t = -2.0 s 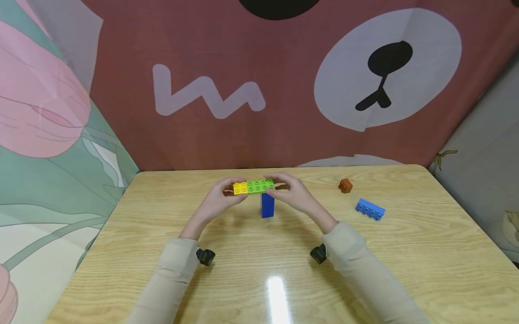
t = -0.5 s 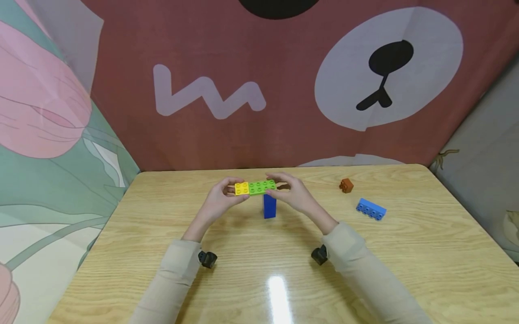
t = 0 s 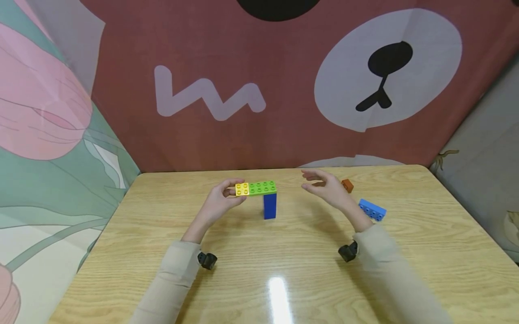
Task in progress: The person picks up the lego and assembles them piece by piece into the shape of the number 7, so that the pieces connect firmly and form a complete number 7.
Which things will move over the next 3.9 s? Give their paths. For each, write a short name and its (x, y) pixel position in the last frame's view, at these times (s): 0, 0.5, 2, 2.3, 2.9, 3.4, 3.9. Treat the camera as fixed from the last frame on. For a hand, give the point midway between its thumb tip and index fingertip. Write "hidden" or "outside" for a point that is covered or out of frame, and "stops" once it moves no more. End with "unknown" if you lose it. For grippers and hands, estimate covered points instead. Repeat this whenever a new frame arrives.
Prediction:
light blue long brick: (373, 210) (373, 210) (369, 209) (367, 209) (369, 206) (364, 194) (336, 175)
right hand: (304, 177) (347, 183) (370, 206) (369, 204) (369, 207) (369, 195) (343, 175)

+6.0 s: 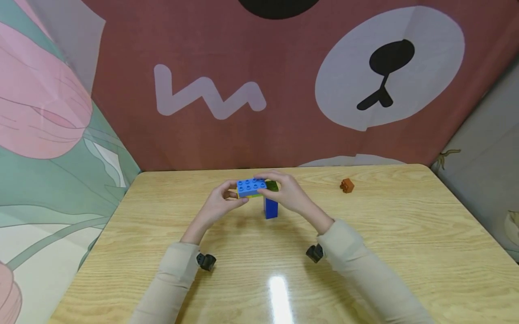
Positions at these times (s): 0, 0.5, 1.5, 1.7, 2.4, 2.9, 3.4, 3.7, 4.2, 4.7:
dark blue brick column with green plate: (271, 203) (271, 203) (271, 203) (271, 203) (271, 203) (273, 216) (273, 215) (273, 214) stops

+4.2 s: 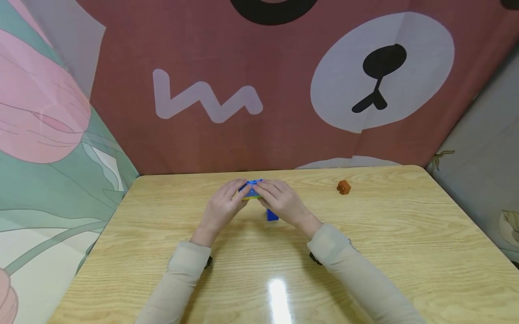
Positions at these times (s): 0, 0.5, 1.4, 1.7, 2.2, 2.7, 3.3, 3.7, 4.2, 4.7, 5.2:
small brown brick: (344, 187) (344, 187) (344, 187) (344, 187) (344, 187) (344, 187) (335, 177) (313, 169) (288, 175) (277, 184) (275, 184)
dark blue brick column with green plate: (272, 214) (273, 213) (274, 203) stops
right hand: (258, 193) (257, 193) (323, 172) (338, 178) (343, 181) (346, 185) (336, 177) (314, 169) (288, 175) (277, 183) (275, 185)

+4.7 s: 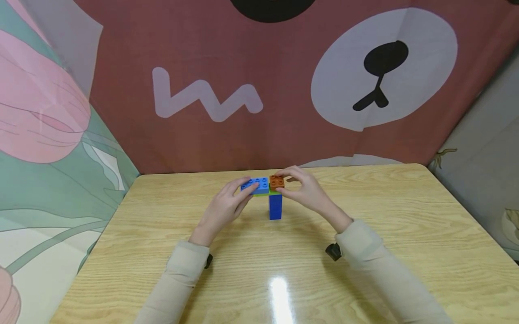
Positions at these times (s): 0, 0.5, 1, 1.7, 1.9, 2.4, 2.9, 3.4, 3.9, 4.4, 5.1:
left hand: (257, 193) (257, 194) (265, 192) (267, 192) (267, 192) (266, 192) (266, 192) (267, 191) (259, 190) (246, 188) (246, 187)

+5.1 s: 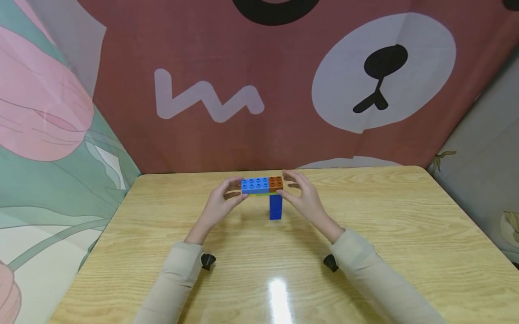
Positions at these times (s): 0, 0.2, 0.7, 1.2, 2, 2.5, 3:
light blue long brick: (255, 185) (256, 185) (256, 184) (257, 183) (258, 189) (258, 193) (257, 198)
small brown brick: (276, 184) (277, 183) (277, 183) (278, 182) (277, 188) (276, 192) (275, 197)
small yellow plate: (250, 194) (250, 194) (250, 193) (252, 192) (253, 196) (253, 200) (252, 206)
dark blue brick column with green plate: (276, 204) (276, 203) (276, 204) (278, 210) (279, 217) (279, 221) (277, 225)
left hand: (247, 187) (247, 187) (246, 185) (248, 183) (250, 190) (249, 195) (246, 199)
right hand: (282, 182) (282, 184) (282, 184) (283, 183) (286, 188) (285, 196) (285, 201)

